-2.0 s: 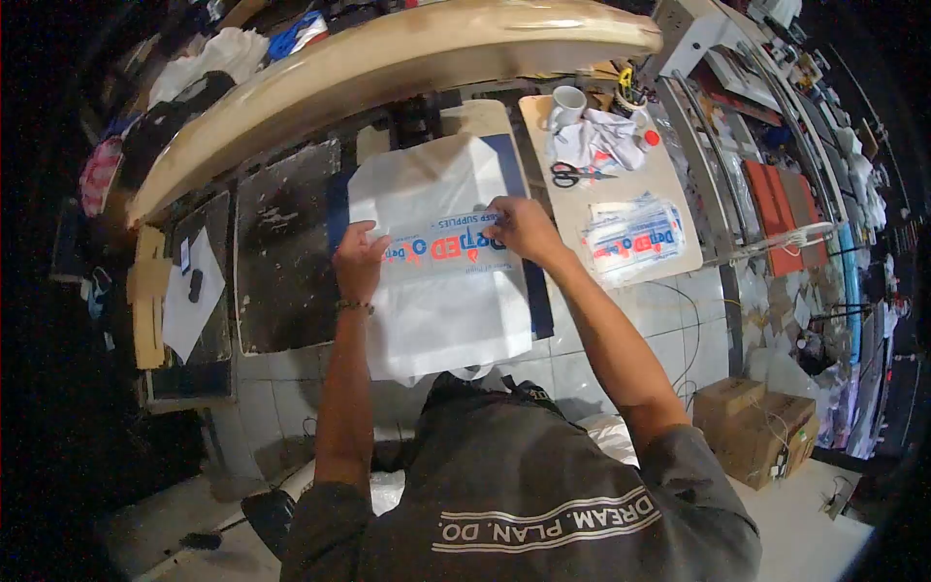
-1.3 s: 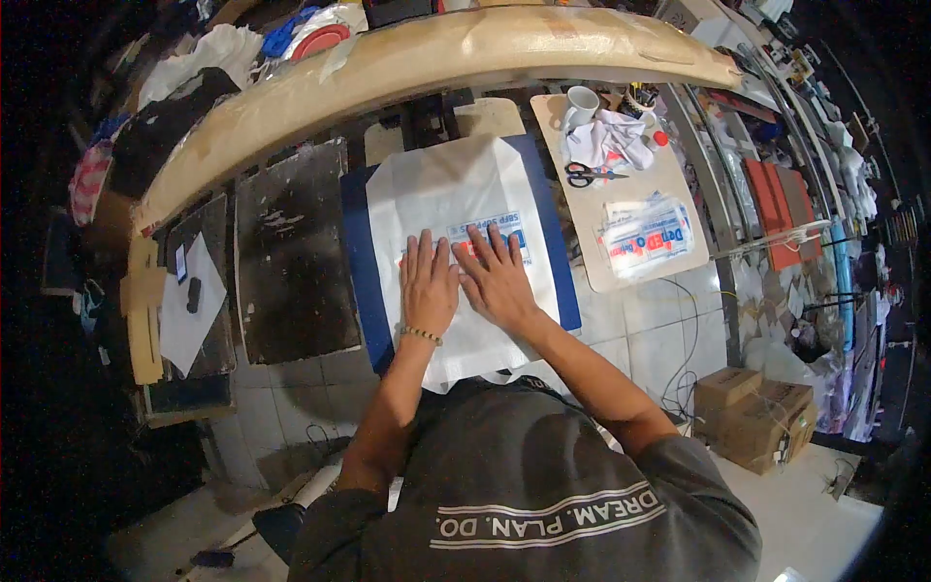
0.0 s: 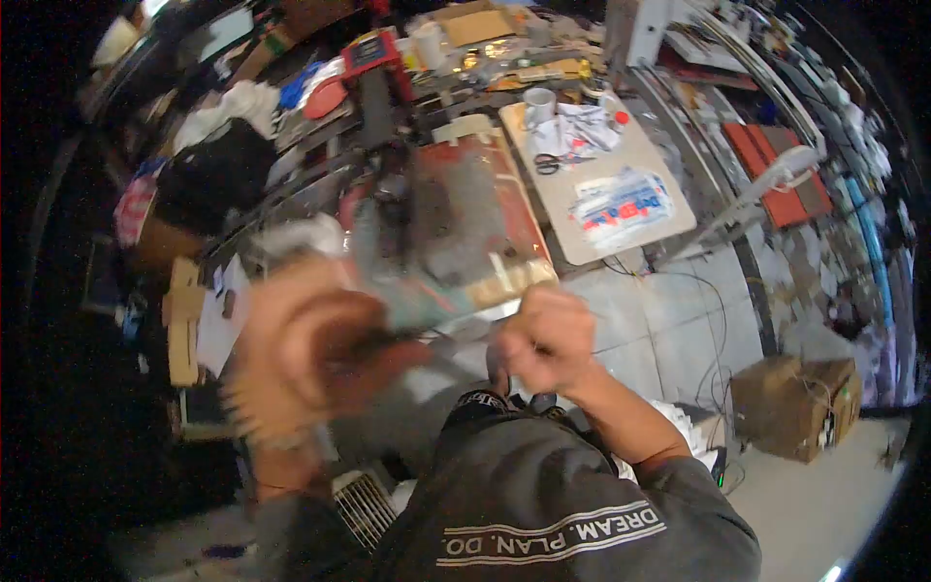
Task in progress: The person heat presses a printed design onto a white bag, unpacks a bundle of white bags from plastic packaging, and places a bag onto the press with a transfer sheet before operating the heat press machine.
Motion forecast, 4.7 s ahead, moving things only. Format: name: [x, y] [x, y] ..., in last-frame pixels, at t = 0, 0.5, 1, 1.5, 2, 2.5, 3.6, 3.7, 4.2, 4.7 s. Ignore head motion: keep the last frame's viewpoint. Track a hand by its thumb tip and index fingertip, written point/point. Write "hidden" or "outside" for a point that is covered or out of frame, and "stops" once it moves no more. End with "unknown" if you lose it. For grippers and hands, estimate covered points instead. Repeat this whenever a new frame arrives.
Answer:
red heat press upper platen with handle: [429, 226] [394, 253] [339, 256] [337, 239] [334, 238] [333, 231] [442, 213] [447, 208] [445, 224] [437, 215]
left hand: [418, 362]/[376, 311] [478, 341]/[462, 314] [395, 368]/[393, 361] [394, 437]/[390, 445] [382, 381]/[379, 385] [409, 394]/[407, 396] [392, 216]/[384, 200] [395, 217]/[386, 201] [389, 223]/[380, 211] [392, 199]/[388, 199]
right hand: [486, 345]/[491, 338] [400, 328]/[405, 313] [403, 334]/[415, 320] [397, 346]/[421, 333] [401, 343]/[418, 322] [397, 342]/[422, 329] [419, 370]/[425, 346] [442, 321]/[445, 302] [611, 229]/[635, 232] [505, 211]/[513, 208]

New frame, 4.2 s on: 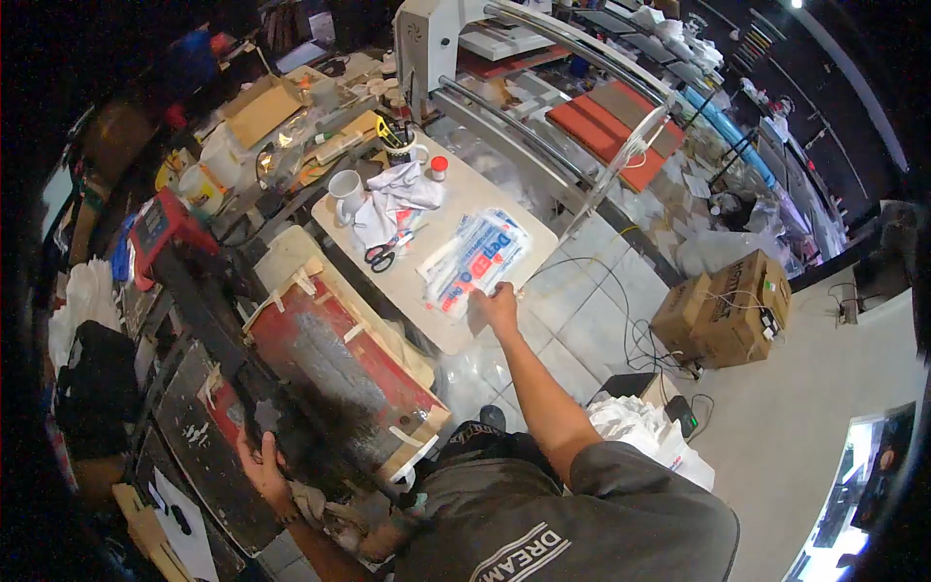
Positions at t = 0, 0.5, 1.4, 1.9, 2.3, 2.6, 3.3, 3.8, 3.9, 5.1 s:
red heat press upper platen with handle: [313, 390] [300, 387] [307, 405] stops
left hand: [264, 432]/[248, 419] [252, 418]/[248, 413] [266, 410]/[254, 405] [265, 414]/[248, 407] [266, 411]/[254, 409] [269, 406]/[254, 399] [268, 405]/[255, 396] [270, 411]/[250, 403] stops
right hand: [474, 292]/[499, 281] [363, 390]/[369, 377] [366, 572]/[379, 533] [360, 575]/[377, 542] [364, 579]/[371, 536] stops

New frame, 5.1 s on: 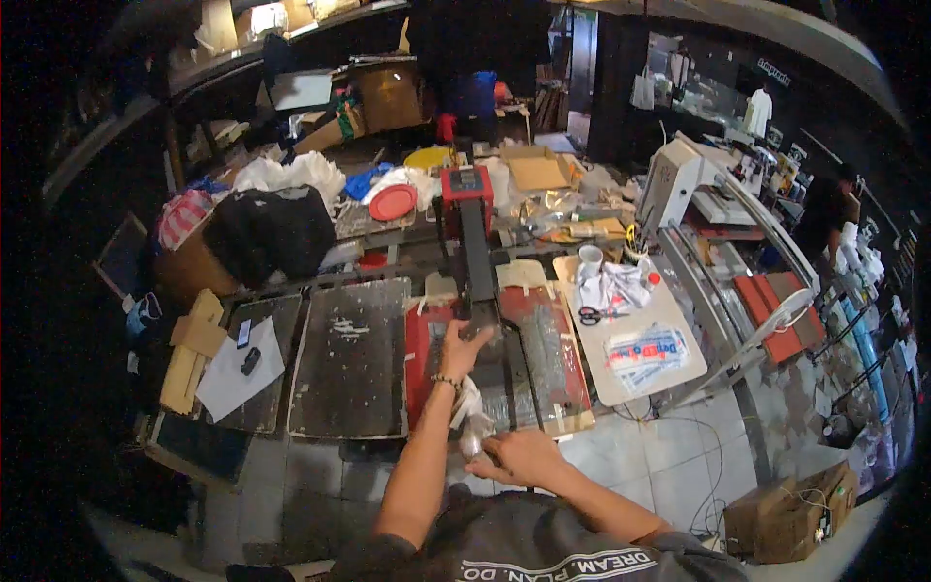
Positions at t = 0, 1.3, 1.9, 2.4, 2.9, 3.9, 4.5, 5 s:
printed transfer sheet: hidden hidden hidden [491, 356] [494, 351] [500, 340] hidden hidden
white tote bag: hidden hidden [495, 378] [495, 378] [495, 378] [495, 378] [495, 375] [562, 389]
red heat press upper platen with handle: [492, 361] [497, 355] [498, 337] hidden hidden [478, 222] stops
left hand: [491, 331]/[469, 327] [490, 330]/[474, 328] [410, 342]/[412, 330] unknown
right hand: [470, 470]/[495, 454] [471, 467]/[496, 453] [427, 231]/[481, 182] unknown

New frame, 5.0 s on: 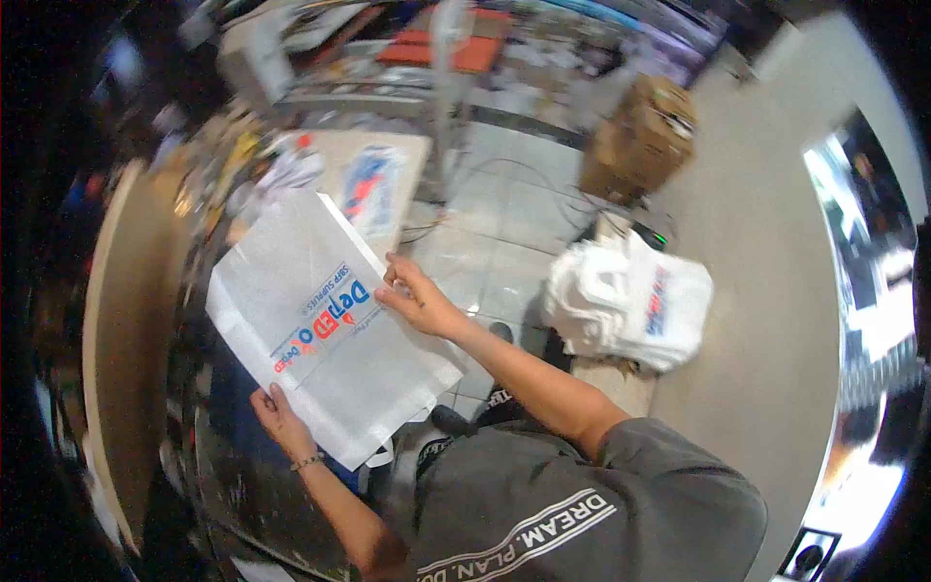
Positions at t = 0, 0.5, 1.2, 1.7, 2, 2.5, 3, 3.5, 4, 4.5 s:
white tote bag: [332, 327] [640, 267] [654, 286] [657, 230] [657, 230] hidden hidden hidden hidden hidden
left hand: [275, 389]/[273, 390] [601, 232]/[604, 215] [637, 294]/[640, 277] [595, 195]/[588, 202] [570, 116]/[563, 121] [587, 69]/[582, 77] [593, 23]/[588, 29] outside/[584, 3] outside outside
right hand: [377, 298]/[384, 287] [651, 321]/[659, 316] [641, 306]/[656, 306] [629, 219]/[636, 221] [567, 121]/[565, 122] [582, 81]/[581, 86] [589, 23]/[588, 27] outside outside outside

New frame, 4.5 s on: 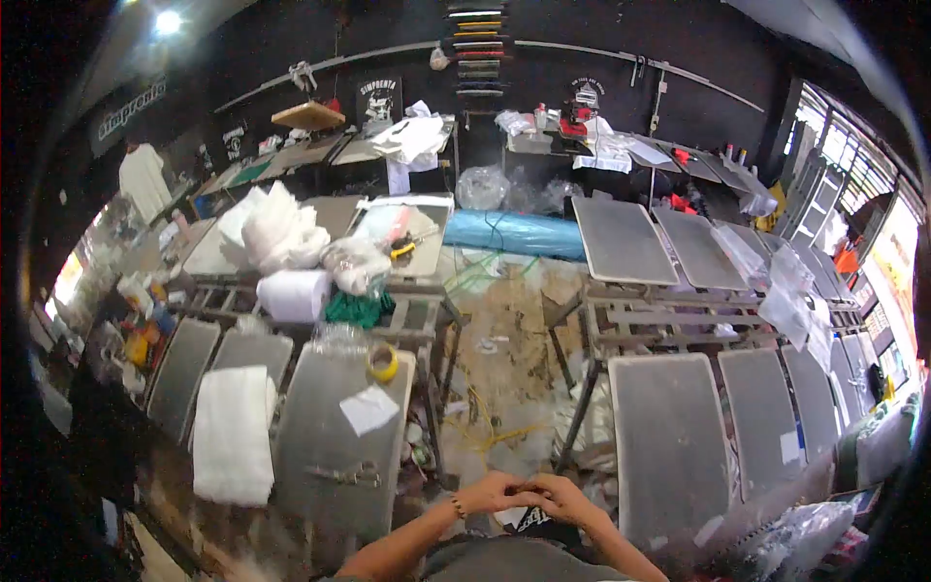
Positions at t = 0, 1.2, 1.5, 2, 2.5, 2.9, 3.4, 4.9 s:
black scissors: hidden [400, 129] [400, 129] [400, 129] [402, 126] [388, 130] [374, 140] hidden
stack of white bags: [410, 137] [410, 137] [410, 137] [410, 137] [410, 137] [407, 139] [407, 134] [389, 118]
left hand: [533, 500]/[532, 493] [503, 188]/[496, 194] [474, 173]/[467, 179] [451, 153]/[449, 155] [403, 126]/[398, 126] [389, 126]/[386, 125] [381, 138]/[377, 137] [385, 112]/[381, 110]
right hand: [528, 500]/[525, 490] [502, 178]/[503, 182] [497, 168]/[497, 172] [467, 138]/[466, 140] [421, 135]/[427, 137] [415, 133]/[431, 145] [415, 128]/[424, 140] [421, 134]/[431, 142]

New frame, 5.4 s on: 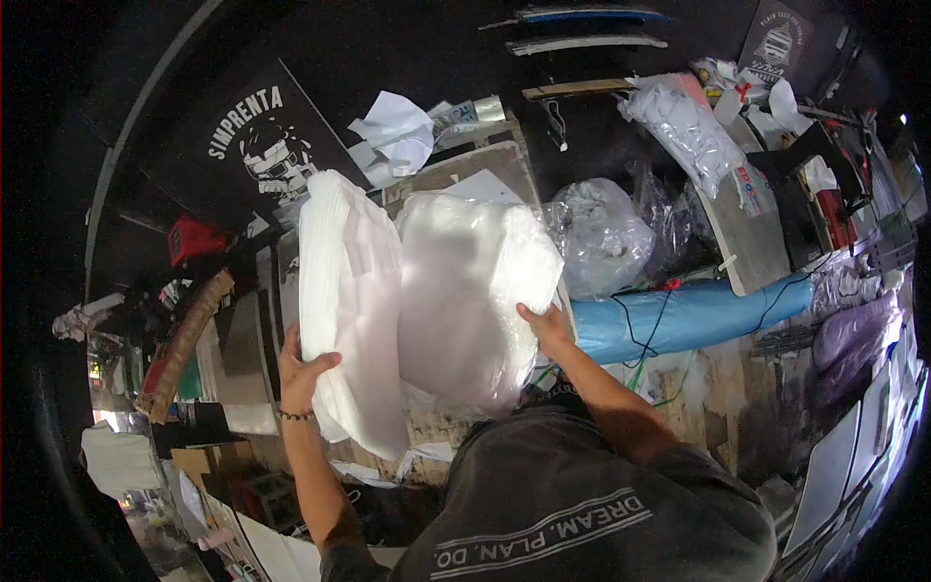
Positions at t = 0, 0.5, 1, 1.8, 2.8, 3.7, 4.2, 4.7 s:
stack of white bags: [349, 306] [414, 313] [411, 345] [423, 431] outside hidden hidden hidden
plastic-wrapped bundle of white bags: [477, 291] [524, 289] [553, 273] [502, 283] [575, 527] outside outside outside
left hand: [336, 357]/[311, 317] [427, 379]/[382, 328] [477, 365]/[456, 333] [507, 496]/[416, 487] outside unknown
right hand: [516, 306]/[526, 294] [518, 310]/[541, 300] [528, 303]/[530, 294] [529, 294]/[512, 287] [630, 509]/[559, 497] unknown

